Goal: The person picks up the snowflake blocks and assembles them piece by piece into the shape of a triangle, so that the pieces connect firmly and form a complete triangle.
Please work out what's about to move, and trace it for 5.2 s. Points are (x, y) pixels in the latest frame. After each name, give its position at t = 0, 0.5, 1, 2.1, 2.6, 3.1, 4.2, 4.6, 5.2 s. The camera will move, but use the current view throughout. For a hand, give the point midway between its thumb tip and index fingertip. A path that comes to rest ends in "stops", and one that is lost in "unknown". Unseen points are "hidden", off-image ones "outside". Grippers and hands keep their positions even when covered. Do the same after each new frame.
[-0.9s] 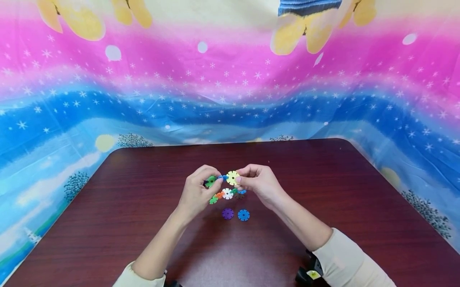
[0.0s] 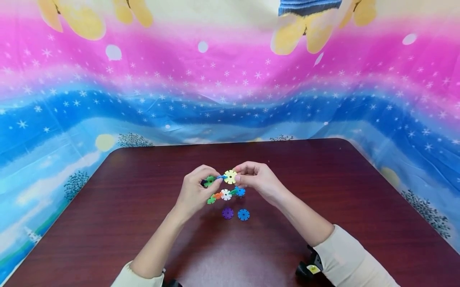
multicolored snowflake block assembly: (217, 195) (210, 191) (202, 190) (202, 190) (204, 191) (207, 191) (212, 195) stops
yellow snowflake block: (230, 177) (223, 173) (213, 170) (213, 171) (215, 172) (220, 173) (227, 178) stops
brown snowflake block: (240, 194) (240, 194) (240, 194) (239, 194) (240, 187) (240, 175) (236, 173) stops
left hand: (224, 180) (216, 177) (206, 175) (206, 175) (209, 175) (213, 177) (219, 181) stops
right hand: (236, 175) (240, 172) (239, 183) (241, 195) (243, 188) (245, 176) (241, 174) stops

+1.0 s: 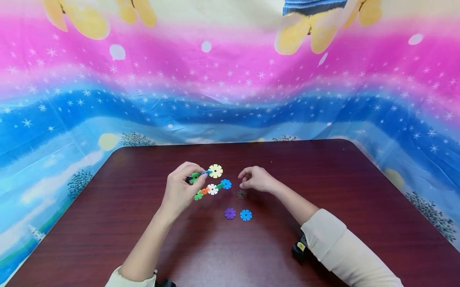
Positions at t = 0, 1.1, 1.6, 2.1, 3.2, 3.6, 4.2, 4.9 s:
multicolored snowflake block assembly: (205, 190) (205, 190) (207, 191) (210, 192) (215, 195) (217, 196) (215, 195) (212, 192)
yellow snowflake block: (216, 171) (216, 171) (218, 172) (223, 173) (230, 178) (230, 179) (228, 177) (222, 172)
brown snowflake block: (242, 195) (242, 194) (243, 188) (243, 176) (240, 173) (239, 175) (238, 172) (233, 168)
left hand: (209, 175) (209, 175) (212, 175) (216, 177) (222, 181) (223, 181) (221, 179) (216, 176)
right hand: (242, 183) (243, 195) (246, 188) (248, 176) (244, 175) (242, 178) (242, 175) (244, 193)

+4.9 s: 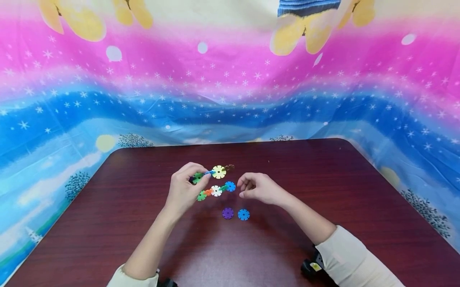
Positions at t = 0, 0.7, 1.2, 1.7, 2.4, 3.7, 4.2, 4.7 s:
multicolored snowflake block assembly: (208, 191) (207, 190) (207, 190) (207, 191) (208, 192) (211, 191) (212, 193) (220, 196)
blue snowflake block: (244, 214) (244, 214) (243, 214) (244, 215) (242, 194) (242, 170) (241, 167) (238, 170)
left hand: (212, 175) (210, 174) (211, 174) (211, 175) (213, 177) (217, 179) (216, 178) (228, 176)
right hand: (241, 192) (244, 209) (245, 215) (248, 214) (246, 193) (246, 169) (245, 165) (242, 168)

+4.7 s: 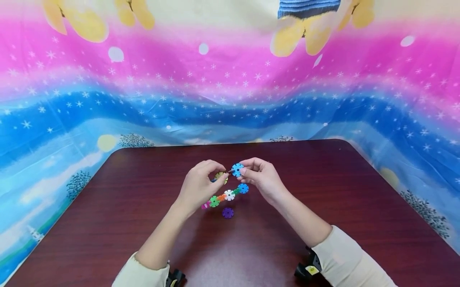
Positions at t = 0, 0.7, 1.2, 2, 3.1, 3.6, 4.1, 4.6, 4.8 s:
multicolored snowflake block assembly: (221, 195) (213, 192) (203, 190) (196, 187) (207, 195) (212, 199) (215, 204) (218, 203) (219, 203)
yellow snowflake block: (221, 178) (208, 176) (197, 175) (188, 172) (203, 178) (209, 183) stops
brown snowflake block: (229, 172) (216, 170) (204, 167) (195, 164) (209, 171) (216, 175) (219, 178) (218, 174) (217, 173)
blue snowflake block: (238, 170) (225, 166) (212, 163) (202, 159) (217, 167) (224, 172) (228, 176) (226, 174) (225, 171)
purple snowflake block: (228, 213) (228, 213) (228, 213) (227, 212) (236, 177) (241, 167) (238, 171) (235, 169) (233, 165)
left hand: (228, 175) (219, 173) (207, 170) (198, 167) (211, 174) (218, 180) (221, 183) (220, 178) (218, 177)
right hand: (242, 168) (239, 170) (230, 196) (230, 214) (240, 177) (245, 167) (242, 169) (240, 170) (244, 164)

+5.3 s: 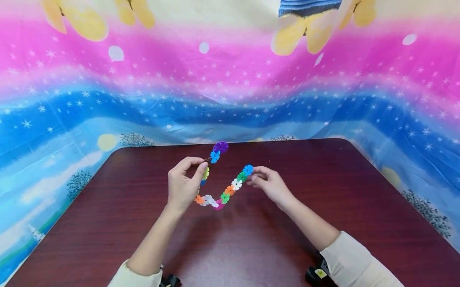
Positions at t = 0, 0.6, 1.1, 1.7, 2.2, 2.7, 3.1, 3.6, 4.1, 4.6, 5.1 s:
multicolored snowflake block assembly: (221, 192) (221, 192) (224, 192) (225, 192) (227, 194) (231, 198) (232, 202) (234, 203) (234, 197) (245, 191) (247, 187)
yellow snowflake block: (206, 173) (211, 173) (216, 178) (217, 181) (216, 188) (220, 193) (220, 198) (223, 198) (224, 188) (236, 180) (241, 173)
brown snowflake block: (208, 161) (212, 161) (219, 166) (220, 170) (219, 180) (222, 184) (220, 189) (224, 189) (226, 179) (239, 171) (244, 166)
blue snowflake block: (215, 156) (220, 156) (227, 161) (228, 165) (224, 173) (227, 177) (225, 181) (226, 182) (229, 172) (244, 163) (250, 160)
purple snowflake block: (221, 147) (225, 146) (234, 153) (234, 157) (229, 164) (230, 166) (227, 170) (226, 171) (232, 162) (247, 154) (254, 153)
left hand: (209, 164) (213, 163) (221, 168) (222, 171) (226, 166) (229, 171) (228, 175) (227, 176) (228, 173) (238, 179) (236, 182)
right hand: (253, 174) (245, 171) (240, 172) (241, 173) (239, 178) (241, 180) (239, 184) (240, 185) (245, 177) (258, 169) (265, 171)

